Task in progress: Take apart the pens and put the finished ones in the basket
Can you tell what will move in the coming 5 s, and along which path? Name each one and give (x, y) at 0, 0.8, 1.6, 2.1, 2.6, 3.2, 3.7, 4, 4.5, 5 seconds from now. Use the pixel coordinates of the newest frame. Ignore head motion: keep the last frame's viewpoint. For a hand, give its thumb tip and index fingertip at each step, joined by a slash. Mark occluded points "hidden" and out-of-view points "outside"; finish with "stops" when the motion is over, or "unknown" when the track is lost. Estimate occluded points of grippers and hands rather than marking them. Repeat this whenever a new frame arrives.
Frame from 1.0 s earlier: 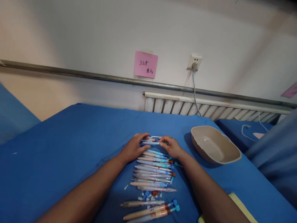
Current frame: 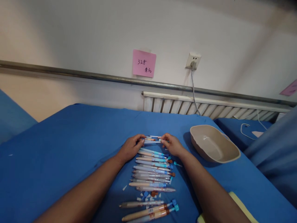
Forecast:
light blue pen with teal end: (152, 151) (152, 151) (152, 151) (152, 151) (152, 151) (153, 151) (151, 146) (151, 146) (151, 145) (150, 143)
left hand: (144, 141)/(147, 139) (140, 138)/(141, 134) (146, 141)/(146, 141) (144, 143)/(145, 142) (147, 146)/(145, 149) (147, 151)/(148, 152) (148, 143)/(149, 141) (148, 143)/(149, 139) (148, 145)/(148, 141) (146, 144)/(146, 143)
right hand: (161, 141)/(161, 141) (168, 142)/(167, 141) (167, 140)/(165, 138) (158, 148)/(157, 147) (156, 149)/(154, 150) (159, 147)/(157, 148) (156, 147)/(155, 149) (157, 146)/(156, 147) (159, 145)/(158, 145) (166, 139)/(165, 139)

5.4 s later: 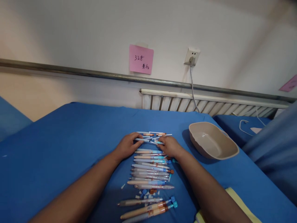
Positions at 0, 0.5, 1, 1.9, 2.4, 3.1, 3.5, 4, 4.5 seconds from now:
pale blue pen: (148, 150) (148, 150) (148, 150) (148, 150) (148, 150) (148, 142) stops
right hand: (158, 145)/(159, 146) (159, 143)/(159, 141) (156, 144)/(157, 142) (157, 147)/(155, 145) (159, 142)/(159, 140) (155, 145)/(154, 146) (155, 143)/(153, 142) stops

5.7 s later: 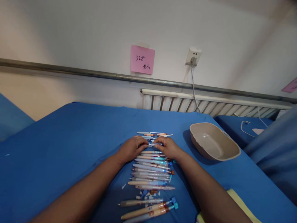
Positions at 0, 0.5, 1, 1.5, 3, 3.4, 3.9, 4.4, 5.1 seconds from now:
cream pen with teal end: (150, 152) (150, 152) (150, 152) (150, 149) (151, 141) (150, 143) (144, 142) (145, 146) (145, 146)
right hand: (155, 146)/(153, 145) (163, 143)/(161, 143) (161, 145)/(160, 143) (157, 152)/(154, 151) (162, 142)/(162, 142) (160, 141)/(161, 141) (165, 142)/(168, 141) (165, 144)/(164, 143) (159, 153)/(158, 148)

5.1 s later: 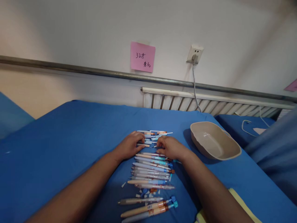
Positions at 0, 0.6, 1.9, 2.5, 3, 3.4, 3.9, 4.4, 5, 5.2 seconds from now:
cream pen with brown end: (151, 154) (151, 143) (148, 143) (148, 145) (145, 147) (145, 146) (144, 147) hidden hidden hidden
cream pen with blue cap: (149, 156) (149, 156) (149, 156) (149, 156) (149, 156) (149, 156) (147, 156) (148, 146) (151, 145) (148, 146)
left hand: (146, 146)/(144, 145) (147, 145)/(147, 143) (144, 141)/(146, 139) (145, 145)/(146, 143) (143, 149)/(144, 145) (145, 150)/(145, 146) (144, 149)/(145, 146) (147, 149)/(147, 145) (148, 145)/(148, 146) (148, 148)/(151, 141)
right hand: (158, 152)/(158, 147) (157, 146)/(156, 146) (166, 140)/(167, 141) (158, 151)/(158, 146) (162, 147)/(160, 146) (160, 146)/(160, 144) (156, 158)/(153, 155) (157, 149)/(156, 149) stops

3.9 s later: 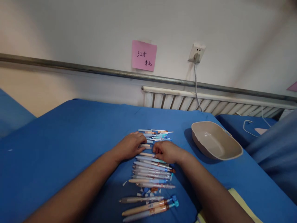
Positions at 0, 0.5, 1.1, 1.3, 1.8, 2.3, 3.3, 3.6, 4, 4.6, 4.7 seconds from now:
cream pen with blue cap: (148, 155) (150, 145) (152, 144) (150, 145) (148, 145) (150, 144) (145, 146) (143, 149) (143, 145) stops
left hand: (145, 148)/(147, 145) (148, 148)/(148, 144) (149, 144)/(149, 145) (149, 147)/(152, 140) (143, 142)/(145, 143) (144, 142)/(146, 141) (140, 146)/(141, 145) (144, 151)/(145, 148) (144, 154)/(146, 154) (143, 160)/(143, 159) (143, 161)/(144, 158)
right hand: (157, 157)/(154, 154) (158, 148)/(157, 148) (157, 147)/(156, 147) (157, 147)/(156, 147) (166, 146)/(165, 146) (159, 147)/(158, 142) (161, 145)/(160, 143) (161, 151)/(161, 149) (158, 160)/(157, 158) (157, 163)/(157, 159) (157, 163)/(158, 160)

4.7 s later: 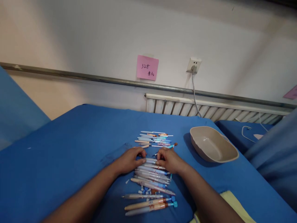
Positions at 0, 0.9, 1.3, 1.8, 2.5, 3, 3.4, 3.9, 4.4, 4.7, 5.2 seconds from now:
white pen: (151, 160) (151, 155) (150, 155) (151, 153) (143, 147) (145, 147) (144, 147) hidden hidden hidden hidden
left hand: (145, 161)/(146, 159) (147, 153)/(149, 153) (147, 155)/(149, 148) (146, 154)/(149, 149) (138, 144)/(138, 141) (144, 148)/(144, 148) (139, 146)/(140, 144) (142, 153)/(144, 152) (145, 155)/(145, 156) (147, 156)/(147, 156) (147, 156)/(150, 148)
right hand: (157, 163)/(158, 161) (156, 157)/(155, 158) (156, 157)/(155, 158) (157, 156)/(156, 157) (165, 152)/(164, 152) (161, 154)/(161, 152) (164, 152)/(163, 151) (165, 151)/(163, 147) (159, 161)/(156, 159) (159, 158)/(157, 158) (158, 156)/(156, 156)

